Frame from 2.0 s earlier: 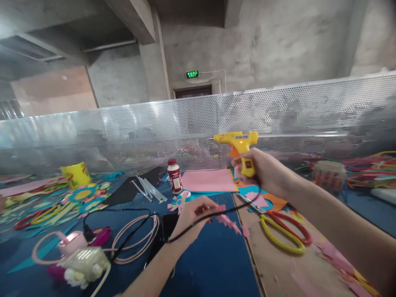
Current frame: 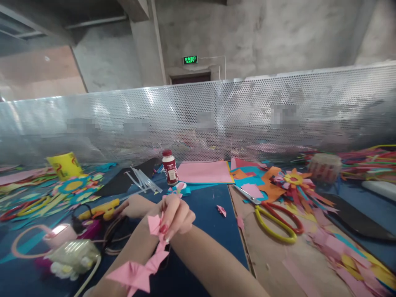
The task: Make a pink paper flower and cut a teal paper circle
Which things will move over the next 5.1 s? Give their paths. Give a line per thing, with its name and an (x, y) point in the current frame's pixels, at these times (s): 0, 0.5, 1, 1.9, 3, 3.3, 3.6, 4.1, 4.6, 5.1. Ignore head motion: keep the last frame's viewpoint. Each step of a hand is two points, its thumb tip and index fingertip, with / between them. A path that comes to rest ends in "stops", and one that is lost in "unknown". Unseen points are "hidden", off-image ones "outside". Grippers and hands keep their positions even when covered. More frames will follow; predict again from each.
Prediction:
pink paper flower ring: (145, 262) (176, 192) (192, 193) (217, 215) (221, 214) (222, 214) (223, 215) (222, 214) (220, 207) (217, 202)
left hand: (163, 210)/(170, 212) (176, 179)/(176, 184) (191, 186)/(188, 188) (214, 206)/(212, 206) (217, 204)/(216, 205) (218, 205)/(218, 207) (218, 206)/(219, 207) (218, 205)/(218, 208) (214, 199)/(214, 202) (211, 196)/(211, 199)

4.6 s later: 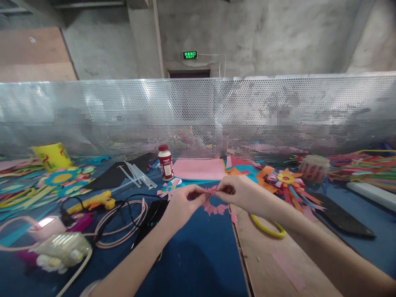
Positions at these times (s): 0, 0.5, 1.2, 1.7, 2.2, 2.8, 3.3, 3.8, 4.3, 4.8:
pink paper flower ring: (215, 202) (213, 197) (213, 199) (215, 199) (216, 200) (215, 196) (222, 211) (214, 197) (215, 199) (220, 204)
left hand: (210, 194)/(210, 197) (207, 191)/(206, 194) (207, 193)/(208, 195) (210, 199)/(211, 196) (211, 200)/(211, 200) (210, 197)/(206, 199) (216, 203)/(215, 203) (208, 193)/(205, 199) (208, 194)/(206, 200) (214, 203)/(213, 204)
right hand: (215, 195)/(216, 200) (213, 189)/(215, 195) (212, 191)/(213, 195) (210, 192)/(211, 194) (210, 194)/(216, 198) (213, 195)/(210, 191) (219, 199)/(219, 203) (238, 213)/(233, 211) (236, 210)/(233, 220) (227, 202)/(225, 209)

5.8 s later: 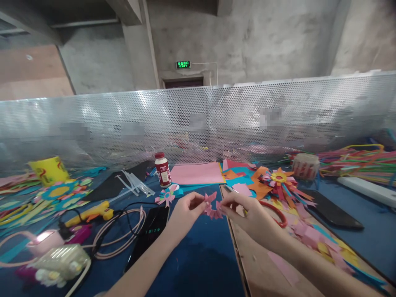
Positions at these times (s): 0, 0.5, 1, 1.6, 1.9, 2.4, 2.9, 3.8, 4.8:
pink paper flower ring: (213, 207) (217, 213) (219, 217) (219, 220) (219, 221) (212, 212) (147, 177) (129, 187) (125, 179)
folded pink paper petal: (220, 207) (221, 203) (222, 204) (220, 209) (220, 210) (229, 191) (216, 214) (212, 229) (214, 227)
left hand: (209, 203)/(208, 203) (214, 211)/(214, 210) (214, 213)/(216, 216) (215, 209)/(220, 212) (217, 213)/(216, 213) (211, 205)/(207, 206) (147, 177)/(145, 179) (126, 186)/(123, 187) (124, 182)/(120, 186)
right hand: (224, 206)/(222, 207) (224, 207)/(221, 207) (226, 207)/(219, 202) (223, 211)/(220, 212) (223, 211)/(220, 212) (226, 194)/(223, 189) (215, 215)/(213, 192) (213, 229)/(208, 218) (213, 228)/(209, 227)

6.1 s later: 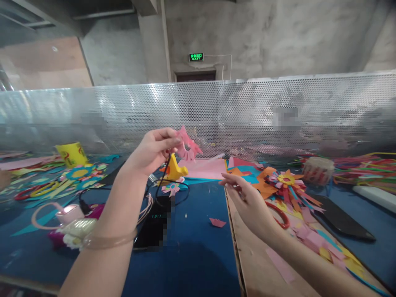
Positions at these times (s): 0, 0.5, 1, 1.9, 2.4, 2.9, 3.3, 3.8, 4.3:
yellow hot glue gun: (174, 168) (219, 159) (250, 152) (263, 183) (265, 186) (264, 186) (264, 186) (262, 192) (262, 180)
pink paper flower ring: (187, 145) (246, 206) (247, 201) (206, 167) (208, 171) (209, 174) (209, 174) (208, 171) (206, 166)
left hand: (182, 141)/(177, 141) (244, 196)/(245, 192) (247, 197)/(244, 193) (201, 169)/(203, 165) (199, 170)/(203, 167) (203, 172)/(207, 171) (203, 173)/(207, 172) (203, 173)/(206, 170) (198, 168)/(200, 166)

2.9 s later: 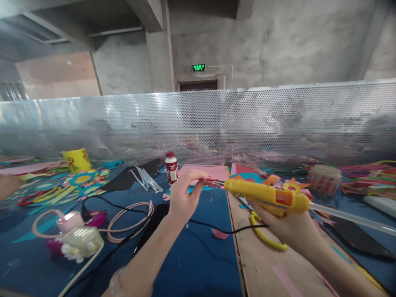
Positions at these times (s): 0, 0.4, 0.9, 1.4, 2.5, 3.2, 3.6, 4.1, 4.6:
yellow hot glue gun: (269, 196) (269, 196) (266, 203) (266, 190) (233, 216) stops
pink paper flower ring: (212, 182) (212, 182) (211, 180) (208, 174) (210, 178) (223, 190) (227, 196) (229, 199) (229, 200)
folded pink paper petal: (220, 234) (220, 234) (220, 234) (220, 234) (221, 228) (233, 186) (231, 188) hidden hidden
left hand: (205, 180)/(209, 180) (206, 181)/(210, 181) (206, 181)/(209, 179) (200, 176)/(202, 174) (205, 175)/(203, 173) (223, 189)/(220, 188) (225, 191)/(222, 190) (228, 193)/(224, 193) (227, 195)/(226, 194)
right hand: (250, 202)/(247, 199) (254, 203)/(256, 209) (252, 205)/(261, 213) (253, 194)/(257, 200) (218, 225)/(219, 228) (243, 188)/(235, 187) (241, 190)/(249, 179) (241, 192)/(249, 186) (240, 192)/(249, 187)

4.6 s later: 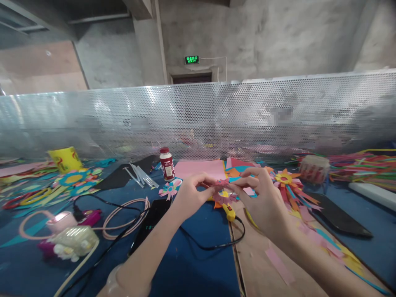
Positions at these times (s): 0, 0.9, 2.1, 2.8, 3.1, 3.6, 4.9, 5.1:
yellow hot glue gun: (224, 206) (224, 206) (224, 206) (224, 206) (224, 206) (224, 206) (251, 175) (246, 180)
pink paper flower ring: (223, 192) (225, 196) (225, 206) (219, 198) (218, 200) (217, 197) (203, 174) (205, 173)
left hand: (221, 188)/(220, 187) (221, 191)/(223, 191) (219, 199)/(223, 202) (217, 191)/(218, 191) (217, 194)/(218, 191) (215, 189)/(215, 188) (199, 169)/(198, 166) (199, 169)/(200, 166)
right hand: (234, 185)/(242, 179) (228, 190)/(229, 192) (228, 197)/(230, 203) (226, 196)/(224, 191) (224, 197)/(224, 198) (225, 187)/(222, 192) (236, 184)/(233, 184) (231, 190)/(231, 193)

